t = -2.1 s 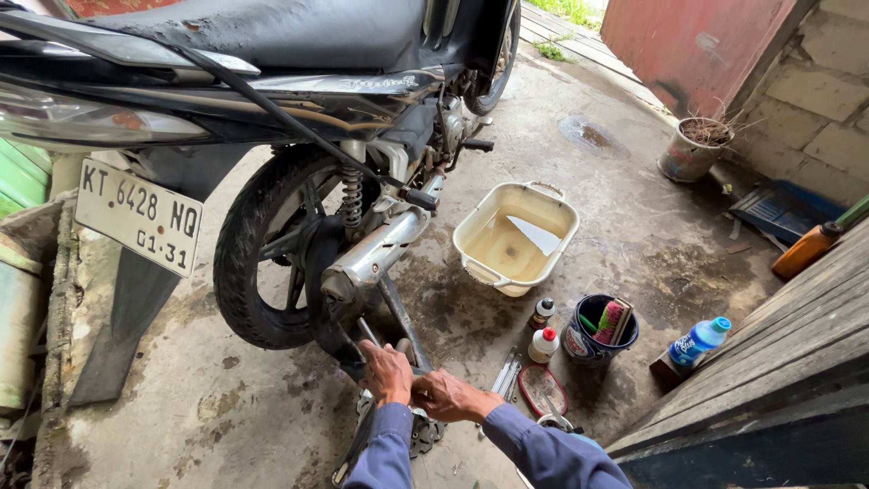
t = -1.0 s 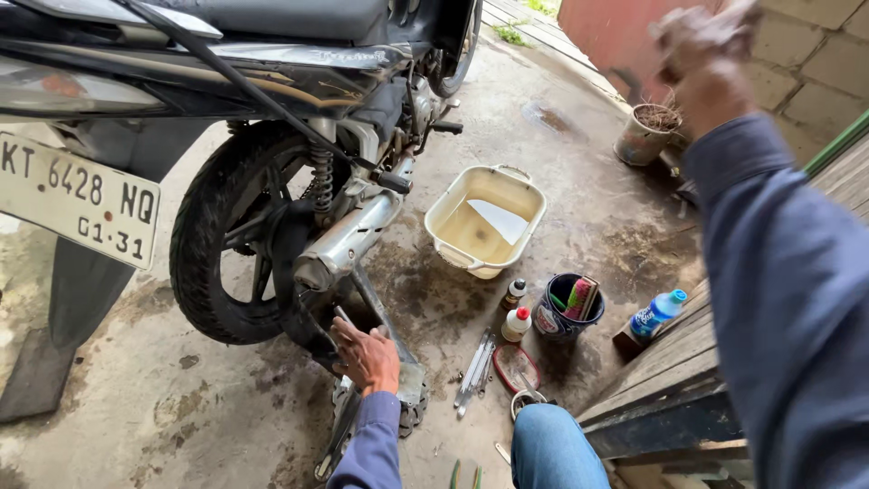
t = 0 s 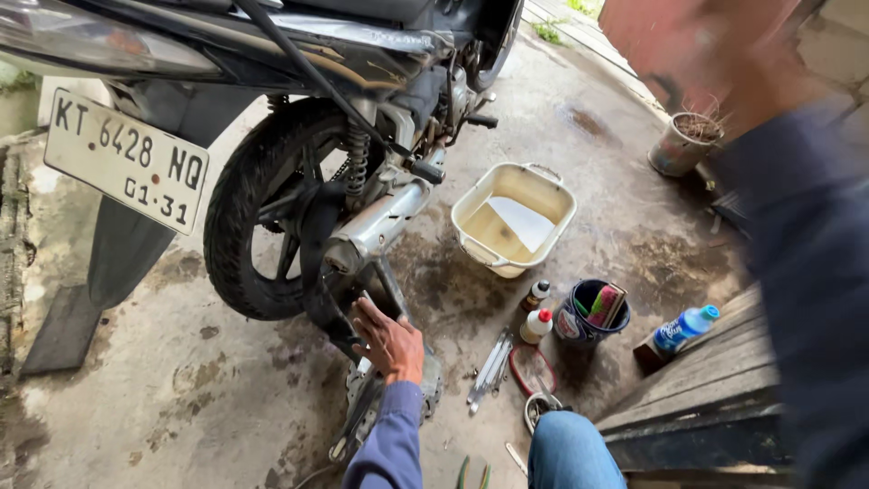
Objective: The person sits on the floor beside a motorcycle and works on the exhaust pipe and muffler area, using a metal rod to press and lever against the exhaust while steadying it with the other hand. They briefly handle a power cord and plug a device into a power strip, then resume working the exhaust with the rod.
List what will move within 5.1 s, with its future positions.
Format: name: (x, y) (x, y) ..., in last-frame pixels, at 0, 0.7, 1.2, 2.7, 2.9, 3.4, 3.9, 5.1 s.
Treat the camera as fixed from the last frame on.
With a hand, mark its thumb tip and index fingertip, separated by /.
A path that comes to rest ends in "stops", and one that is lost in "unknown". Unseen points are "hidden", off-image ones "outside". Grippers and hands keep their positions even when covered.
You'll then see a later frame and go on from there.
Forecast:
right hand: (704, 4)/outside (381, 312)/(386, 311) (374, 324)/(379, 323) unknown

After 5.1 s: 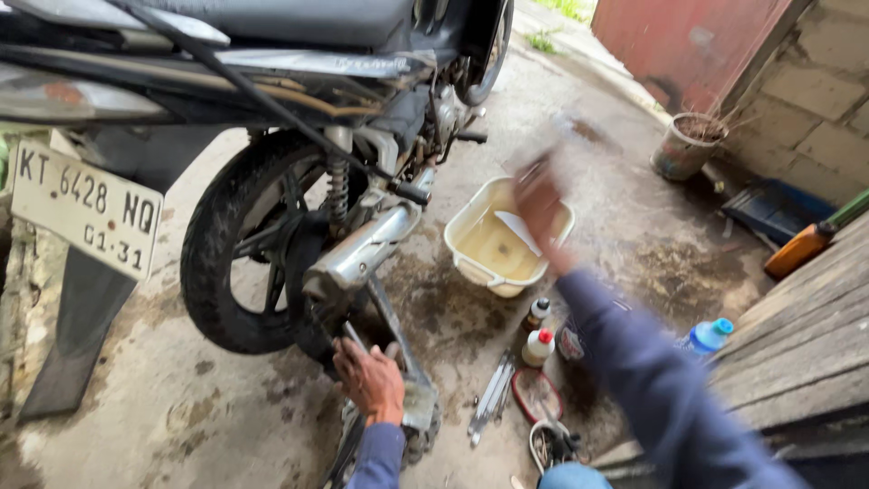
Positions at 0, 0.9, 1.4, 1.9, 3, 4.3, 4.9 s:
left hand: (374, 346)/(344, 336) (398, 350)/(347, 332) (399, 352)/(357, 329) (394, 359)/(357, 336) (394, 353)/(364, 333) (398, 355)/(364, 333) (400, 352)/(368, 327)
right hand: (524, 175)/(532, 161) (349, 349)/(342, 344) (348, 359)/(345, 351) (346, 369)/(350, 354) (346, 358)/(358, 324) (349, 357)/(361, 336) (349, 354)/(362, 340)

